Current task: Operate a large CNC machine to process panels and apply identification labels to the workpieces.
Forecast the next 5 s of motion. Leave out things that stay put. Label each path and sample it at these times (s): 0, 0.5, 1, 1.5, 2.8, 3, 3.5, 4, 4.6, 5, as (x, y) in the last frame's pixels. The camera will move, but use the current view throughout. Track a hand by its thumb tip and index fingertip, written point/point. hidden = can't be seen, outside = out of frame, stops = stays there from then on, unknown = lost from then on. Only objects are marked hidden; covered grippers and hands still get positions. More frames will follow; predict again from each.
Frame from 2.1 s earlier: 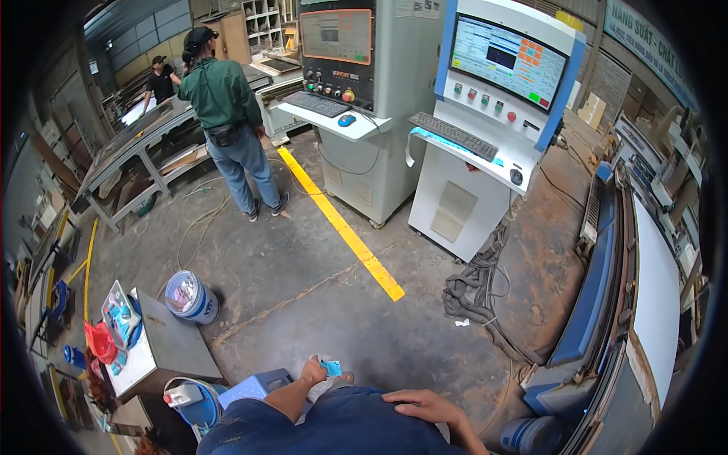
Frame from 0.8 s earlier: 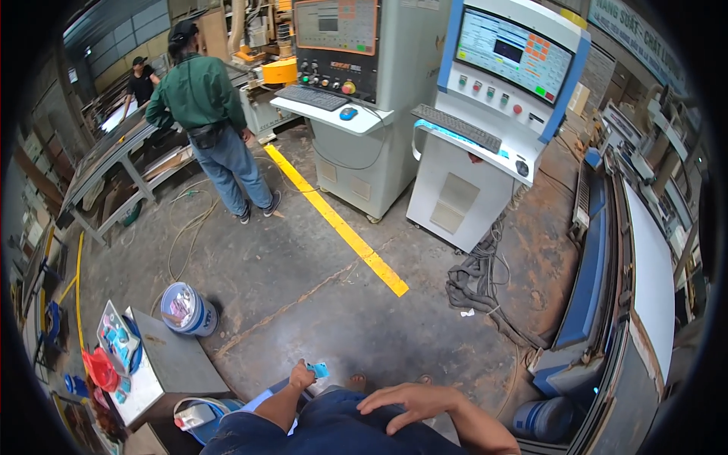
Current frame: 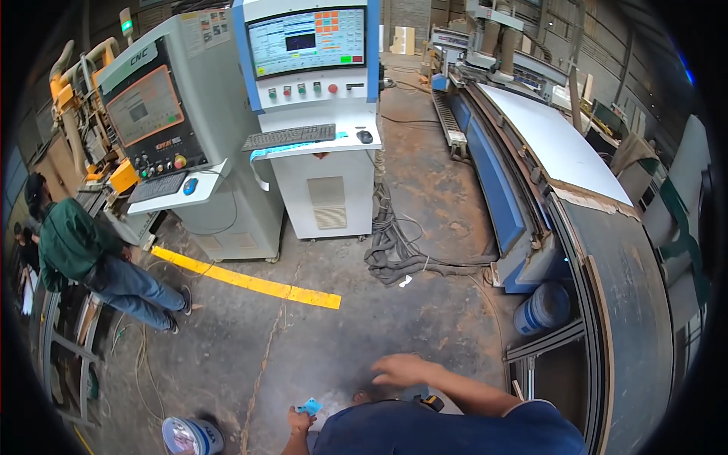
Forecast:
left hand: (306, 414)/(292, 407) (307, 412)/(300, 406) (317, 415)/(317, 415) (313, 415)/(316, 416) (314, 419)/(303, 414) (310, 417)/(302, 412) (310, 412)/(303, 407) (319, 417)/(310, 413) stops
right hand: (378, 383)/(376, 373) (436, 387)/(433, 387) (438, 371)/(437, 373) (435, 381)/(436, 381) (427, 368)/(424, 368) (429, 369)/(429, 369) (431, 375)/(432, 375) (431, 377)/(432, 376) stops

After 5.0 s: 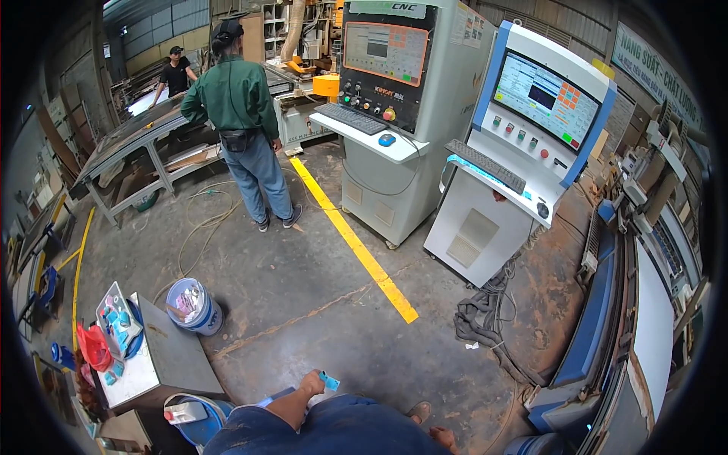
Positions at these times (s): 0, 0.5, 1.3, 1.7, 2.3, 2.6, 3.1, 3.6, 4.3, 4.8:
blue label sheet with backing: (330, 381) (332, 382) (332, 381) (332, 381) (338, 383) (337, 382) (338, 382) (327, 378) (263, 385) (246, 389)
left hand: (324, 387)/(321, 377) (321, 382)/(323, 376) (326, 384)/(324, 375) (326, 385)/(323, 375) (328, 386)/(328, 383) (328, 384)/(328, 383) (328, 388)/(326, 384) (320, 379)/(319, 381) (260, 387)/(264, 395) (243, 391)/(249, 397)
right hand: (431, 429)/(431, 430) (431, 431)/(432, 433) (431, 428)/(430, 429) (432, 426)/(430, 426) (433, 425)/(432, 425) (433, 424)/(431, 425) (432, 423)/(430, 424) (427, 426)/(425, 428) (377, 328)/(376, 330) (320, 313)/(321, 316)

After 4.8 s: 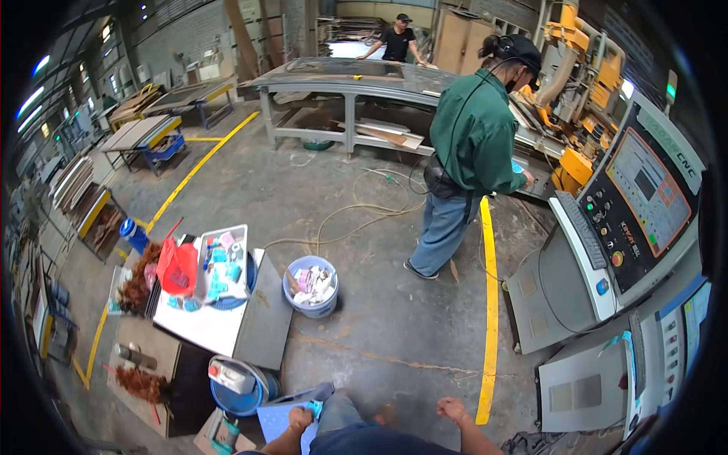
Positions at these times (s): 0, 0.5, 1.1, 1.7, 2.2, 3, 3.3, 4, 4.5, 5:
blue label sheet with backing: (314, 409) (300, 336) outside (340, 364) (399, 349) (434, 363) (469, 397) outside outside hidden
left hand: (311, 410)/(310, 416) (296, 341)/(294, 345) outside (339, 363)/(336, 369) (397, 348)/(391, 350) (432, 360)/(430, 360) (469, 392)/(469, 391) outside unknown
right hand: (439, 402)/(437, 404) (450, 434)/(451, 431) (456, 392)/(457, 397) (462, 442)/(457, 444) outside outside outside outside unknown

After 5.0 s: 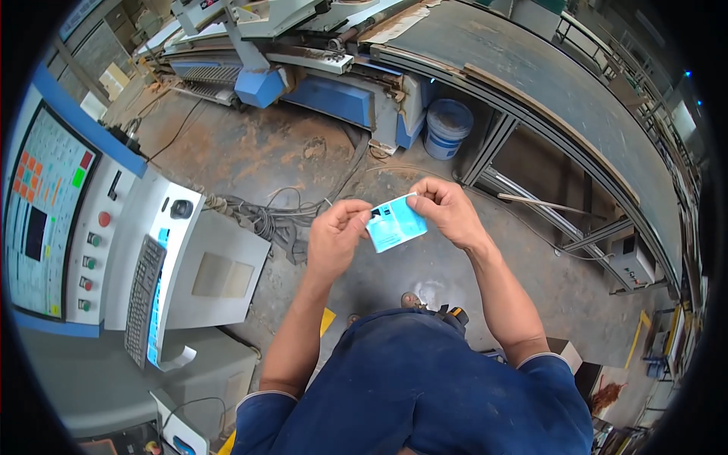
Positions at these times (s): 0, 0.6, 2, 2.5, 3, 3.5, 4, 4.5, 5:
blue label sheet with backing: (396, 223) (411, 204) (394, 207) (368, 222) (366, 226) (377, 233) (385, 239) (374, 229) (337, 225)
single blue sticker label: hidden hidden hidden hidden hidden hidden hidden (412, 220) (449, 234)
left hand: (367, 214)/(370, 210) (383, 217)/(388, 217) (372, 226)/(380, 224) (369, 234)/(378, 234) (369, 238)/(374, 239) (379, 242)/(382, 247) (386, 248)/(388, 251) (360, 247)/(363, 250) (322, 233)/(324, 234)
right hand: (409, 199)/(409, 204) (408, 172)/(409, 176) (411, 213)/(413, 193) (377, 236)/(375, 225) (375, 237)/(374, 235) (385, 245)/(382, 243) (393, 250)/(392, 249) (430, 209)/(425, 214) (459, 228)/(455, 234)

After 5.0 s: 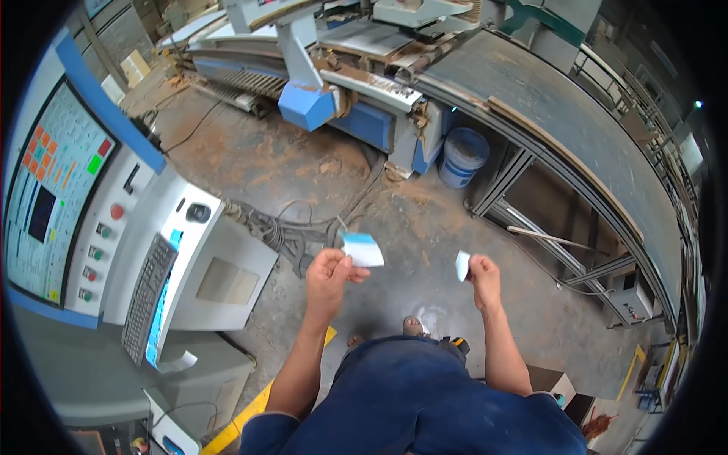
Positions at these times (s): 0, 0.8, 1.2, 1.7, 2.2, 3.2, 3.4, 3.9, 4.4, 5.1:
blue label sheet with backing: (363, 250) (361, 291) (342, 327) (338, 231) (348, 243) (345, 188) (343, 190) hidden hidden hidden
single blue sticker label: (463, 265) (498, 315) (491, 316) (499, 260) (486, 242) (470, 216) (472, 205) (471, 206) (468, 215) (459, 232)
left hand: (347, 257)/(349, 258) (360, 299)/(354, 295) (337, 324)/(335, 325) (332, 229)/(336, 231) (344, 238)/(347, 241) (342, 185)/(346, 189) (341, 185)/(344, 190) (351, 185)/(347, 182) (366, 171)/(367, 166) (375, 166)/(377, 162)
right hand: (474, 261)/(469, 266) (499, 311)/(497, 312) (491, 309)/(489, 310) (500, 256)/(497, 259) (488, 238)/(486, 242) (472, 213)/(470, 215) (474, 201)/(471, 204) (473, 201)/(473, 206) (473, 210)/(471, 215) (464, 226)/(463, 234)

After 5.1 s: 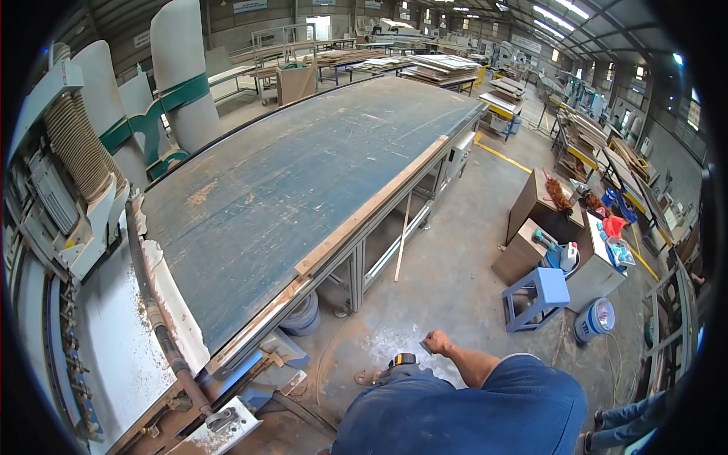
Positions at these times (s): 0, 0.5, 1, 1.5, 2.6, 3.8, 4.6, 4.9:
single blue sticker label: (425, 346) (420, 337) (386, 310) (250, 294) (129, 305) outside (182, 351) (184, 350)
left hand: (328, 427)/(320, 424) (329, 433)/(321, 432) (333, 451)/(326, 452) outside (390, 454)/(391, 450) (407, 427)/(407, 427) (405, 416)/(405, 411) (398, 417)/(398, 412)
right hand: (423, 340)/(425, 341) (418, 331)/(420, 330) (391, 303)/(390, 309) (253, 284)/(255, 292) (129, 303)/(131, 307) (215, 442)/(219, 445) (190, 351)/(183, 349) (197, 353)/(186, 350)

